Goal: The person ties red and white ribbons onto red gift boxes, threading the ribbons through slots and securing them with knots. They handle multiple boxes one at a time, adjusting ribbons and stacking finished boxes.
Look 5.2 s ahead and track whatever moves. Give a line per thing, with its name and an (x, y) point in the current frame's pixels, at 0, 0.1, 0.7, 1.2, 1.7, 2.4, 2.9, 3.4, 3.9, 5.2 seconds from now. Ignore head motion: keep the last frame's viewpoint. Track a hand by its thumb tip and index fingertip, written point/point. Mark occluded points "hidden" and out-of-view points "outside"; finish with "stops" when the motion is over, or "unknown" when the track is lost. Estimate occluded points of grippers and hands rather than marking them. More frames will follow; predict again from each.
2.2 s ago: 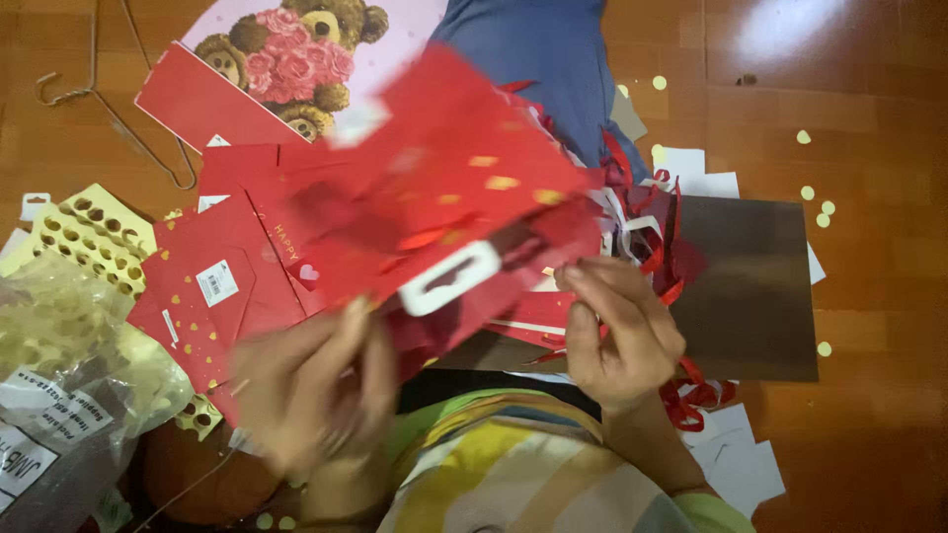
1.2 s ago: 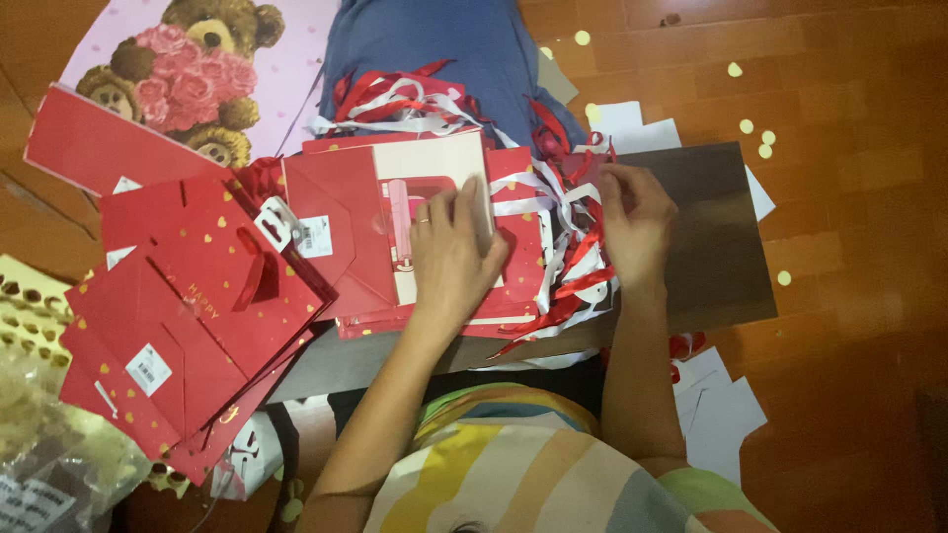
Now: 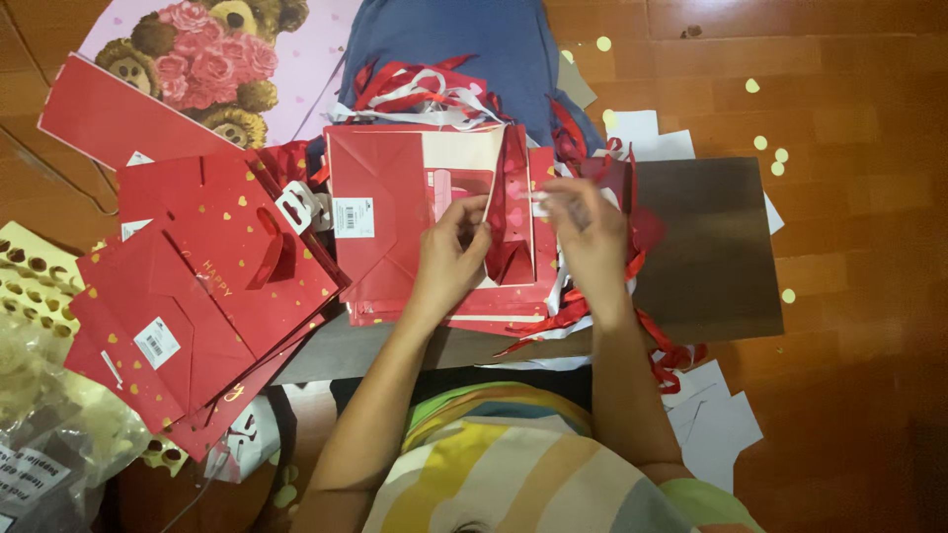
white ribbon: (545, 204) (533, 214) (521, 236) (503, 237) (460, 195) (470, 198) (468, 198) (494, 240) (491, 238) (538, 170)
left hand: (486, 225)/(488, 201) (485, 228)/(489, 202) (481, 235)/(493, 210) (489, 247)/(489, 243) (402, 170)/(411, 166) (415, 143)/(417, 144) (438, 151)/(427, 157) (489, 176)/(492, 160) (493, 185)/(490, 178) (469, 171)/(483, 167)
right hand: (550, 202)/(550, 189) (523, 212)/(524, 198) (503, 238)/(504, 229) (505, 239)/(517, 228) (519, 232)/(527, 189) (526, 232)/(508, 208) (524, 245)/(500, 224) (519, 227)/(532, 179) (510, 208)/(518, 164) (581, 147)/(567, 144)

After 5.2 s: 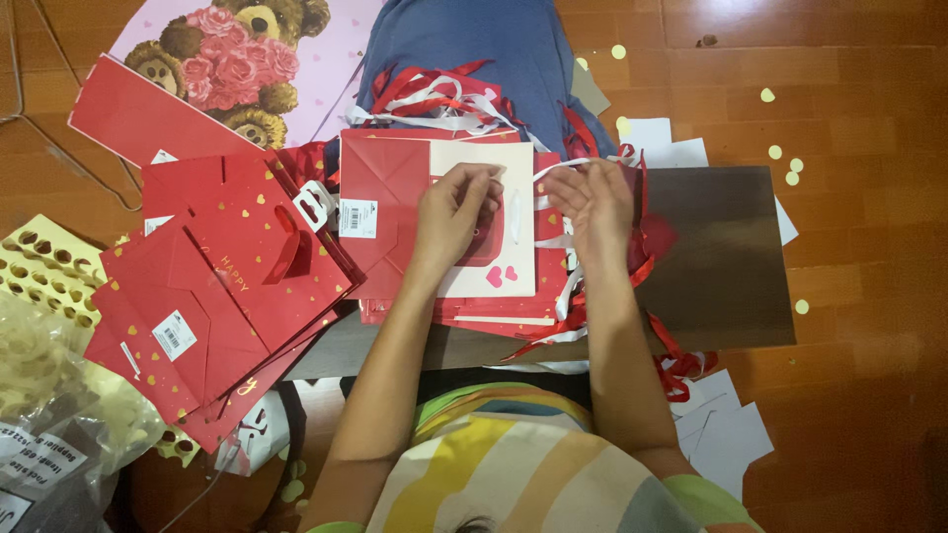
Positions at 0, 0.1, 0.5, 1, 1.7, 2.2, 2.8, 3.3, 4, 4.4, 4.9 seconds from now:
cream "Packed with Love" gift bag: (438, 218) (439, 218) (440, 218) (450, 208) (455, 208) (472, 155) (414, 216) (403, 217) (411, 214) stops
white ribbon: (551, 175) (550, 176) (565, 177) (534, 231) (511, 231) (488, 209) hidden hidden hidden hidden hidden
white ribbon: hidden hidden hidden hidden hidden hidden (541, 197) (536, 208) (529, 223) (518, 225) (528, 227)
left hand: (484, 175)/(498, 171) (492, 178)/(502, 171) (543, 248)/(521, 180) (515, 229)/(517, 168) (444, 252)/(459, 216) (483, 368)/(486, 361) (503, 226)/(480, 187) (473, 223)/(462, 185) (483, 226)/(480, 216) (483, 229)/(486, 224) (487, 239)/(490, 228)
right hand: (595, 153)/(581, 150) (602, 154)/(587, 151) (608, 165)/(599, 161) (538, 272)/(532, 265) (518, 343)/(519, 292) (595, 235)/(602, 225) (521, 254)/(501, 238) (494, 224)/(489, 201) (505, 225)/(507, 216) (507, 229)/(513, 220) (512, 221)/(520, 220)

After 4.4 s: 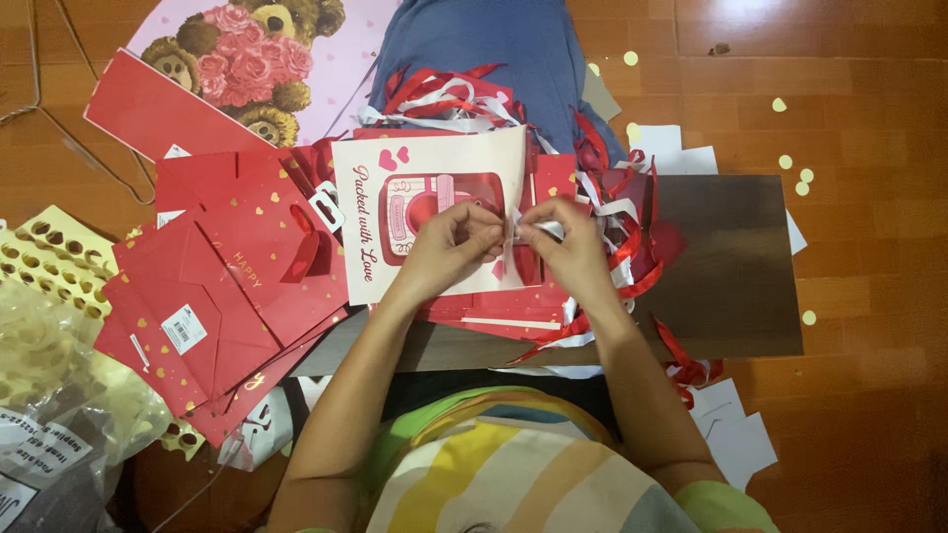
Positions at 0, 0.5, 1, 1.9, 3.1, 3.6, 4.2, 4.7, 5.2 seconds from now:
white ribbon: (530, 228) (539, 231) (521, 238) (489, 220) (447, 188) (496, 228) (490, 252) (484, 218) (481, 212)
left hand: (494, 231)/(497, 226) (498, 241)/(501, 230) (495, 243)/(496, 228) (456, 210)/(454, 211) (363, 165)/(375, 159) (469, 153)/(471, 154) (476, 154)/(482, 151) (411, 167)/(410, 141) (452, 151)/(462, 133)
right hand: (518, 232)/(524, 223) (524, 224)/(532, 224) (512, 234)/(521, 233) (520, 237)/(534, 197) (533, 250)/(507, 221) (538, 257)/(524, 265) (533, 243)/(518, 243) (521, 240)/(517, 229) (530, 245)/(522, 219)

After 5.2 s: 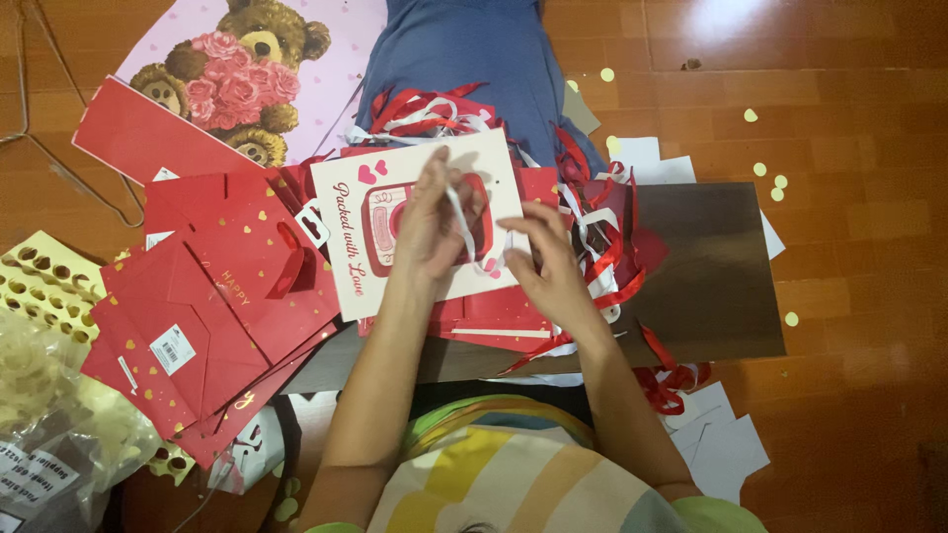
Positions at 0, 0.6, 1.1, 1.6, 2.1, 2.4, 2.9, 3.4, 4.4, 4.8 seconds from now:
cream "Packed with Love" gift bag: (419, 225) (417, 224) (421, 224) (417, 222) (415, 226) (420, 226) (424, 225) (426, 227) (425, 220) (453, 213)
white ribbon: (464, 225) (495, 252) (489, 255) (482, 251) (487, 229) (492, 235) (482, 223) (520, 171) (501, 209) (503, 266)
left hand: (433, 167)/(444, 150) (499, 211)/(503, 195) (480, 198)/(478, 182) (477, 190)/(475, 186) (472, 198)/(471, 191) (475, 199)/(474, 197) (470, 192)/(471, 177) (498, 227)/(481, 183) (491, 230)/(492, 179) (478, 270)/(499, 225)
right hand: (512, 256)/(503, 230) (501, 221)/(507, 221) (520, 212)/(525, 182) (499, 220)/(505, 184) (495, 231)/(483, 177) (495, 198)/(484, 179) (517, 171)/(514, 168) (575, 154)/(567, 151) (522, 252)/(517, 252) (511, 277)/(502, 259)

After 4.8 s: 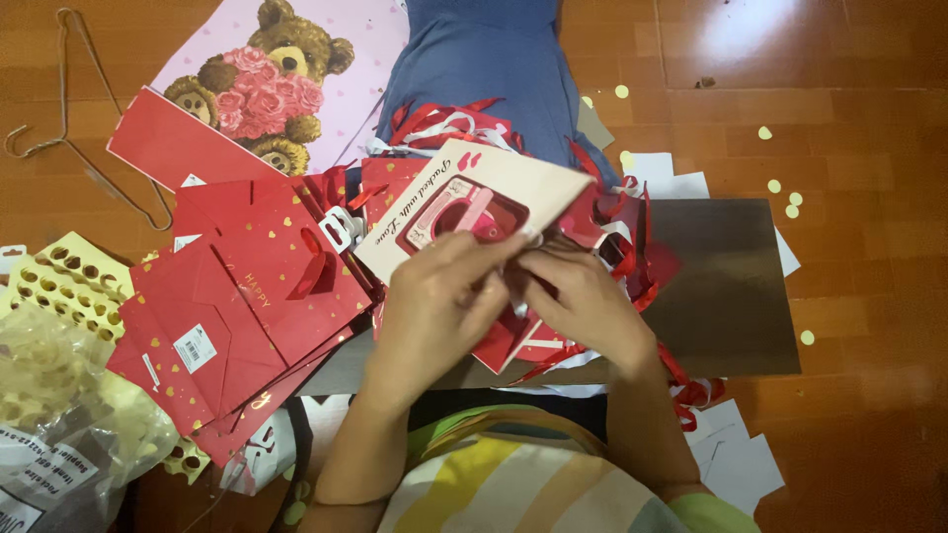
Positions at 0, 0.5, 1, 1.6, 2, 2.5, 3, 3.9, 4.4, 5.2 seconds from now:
cream "Packed with Love" gift bag: (471, 222) (490, 215) (273, 267) (283, 278) stops
white ribbon: (518, 274) (550, 225) (451, 238) (351, 251) stops
red gift tag with pink heart: hidden hidden hidden hidden (537, 143) (564, 181) (542, 198) (510, 224) stops
white ribbon: hidden hidden hidden hidden (561, 144) (565, 160) (558, 183) (532, 206) stops
left hand: (498, 276)/(519, 233) (543, 278)/(555, 230) (447, 248)/(436, 198) (503, 228)/(495, 186) (506, 229)/(505, 199) (516, 227)/(511, 191) (549, 225)/(558, 221) (552, 273)/(545, 269) (550, 271)/(544, 266) (551, 278)/(549, 273)
right hand: (528, 285)/(519, 267) (566, 280)/(575, 212) (415, 257)/(427, 207) (493, 148)/(495, 146) (550, 153)/(553, 109) (577, 171)/(569, 155) (558, 220)/(554, 191) (585, 282)/(581, 261) (581, 278)/(576, 262) (576, 278)/(569, 264)

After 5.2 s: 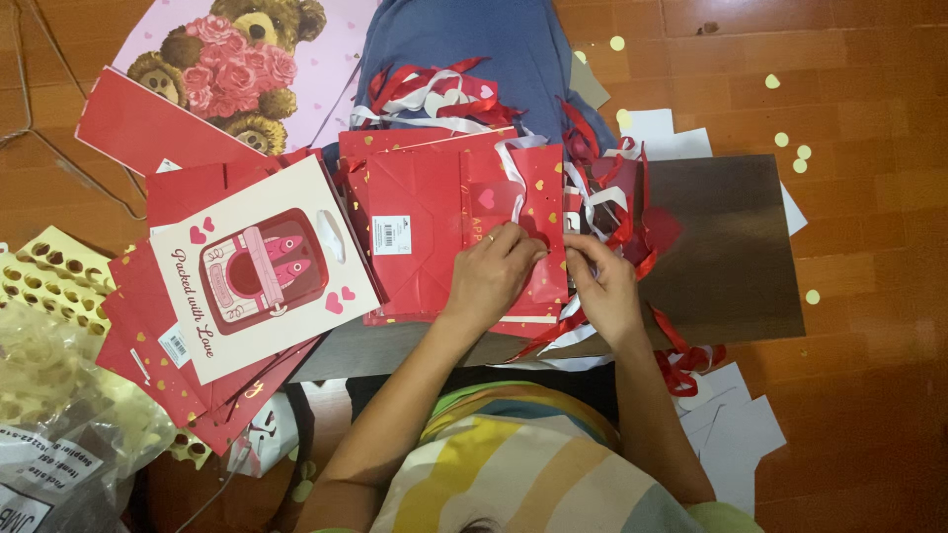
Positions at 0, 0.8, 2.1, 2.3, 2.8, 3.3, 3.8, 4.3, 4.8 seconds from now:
red gift tag with pink heart: (493, 200) (493, 200) (530, 247) (526, 252) (540, 251) (544, 256) (539, 268) stops
white ribbon: (514, 181) (516, 183) (561, 223) (566, 223) (576, 231) (575, 227) (574, 231) (572, 236) (568, 239)
left hand: (541, 255)/(538, 250) (547, 252)/(545, 243) (509, 212)/(503, 213) (517, 216)/(503, 224) (526, 240)/(519, 236) (519, 230)/(524, 225) (513, 233)/(520, 233) (516, 237)/(521, 236) (521, 253)/(522, 245)
right hand: (568, 253)/(560, 239) (554, 262)/(566, 239) (638, 241)/(636, 233) (644, 240)/(639, 232) (662, 242)/(656, 234) (660, 240)/(653, 233) (655, 239)/(648, 233) (655, 238)/(647, 230) (651, 236)/(640, 230)

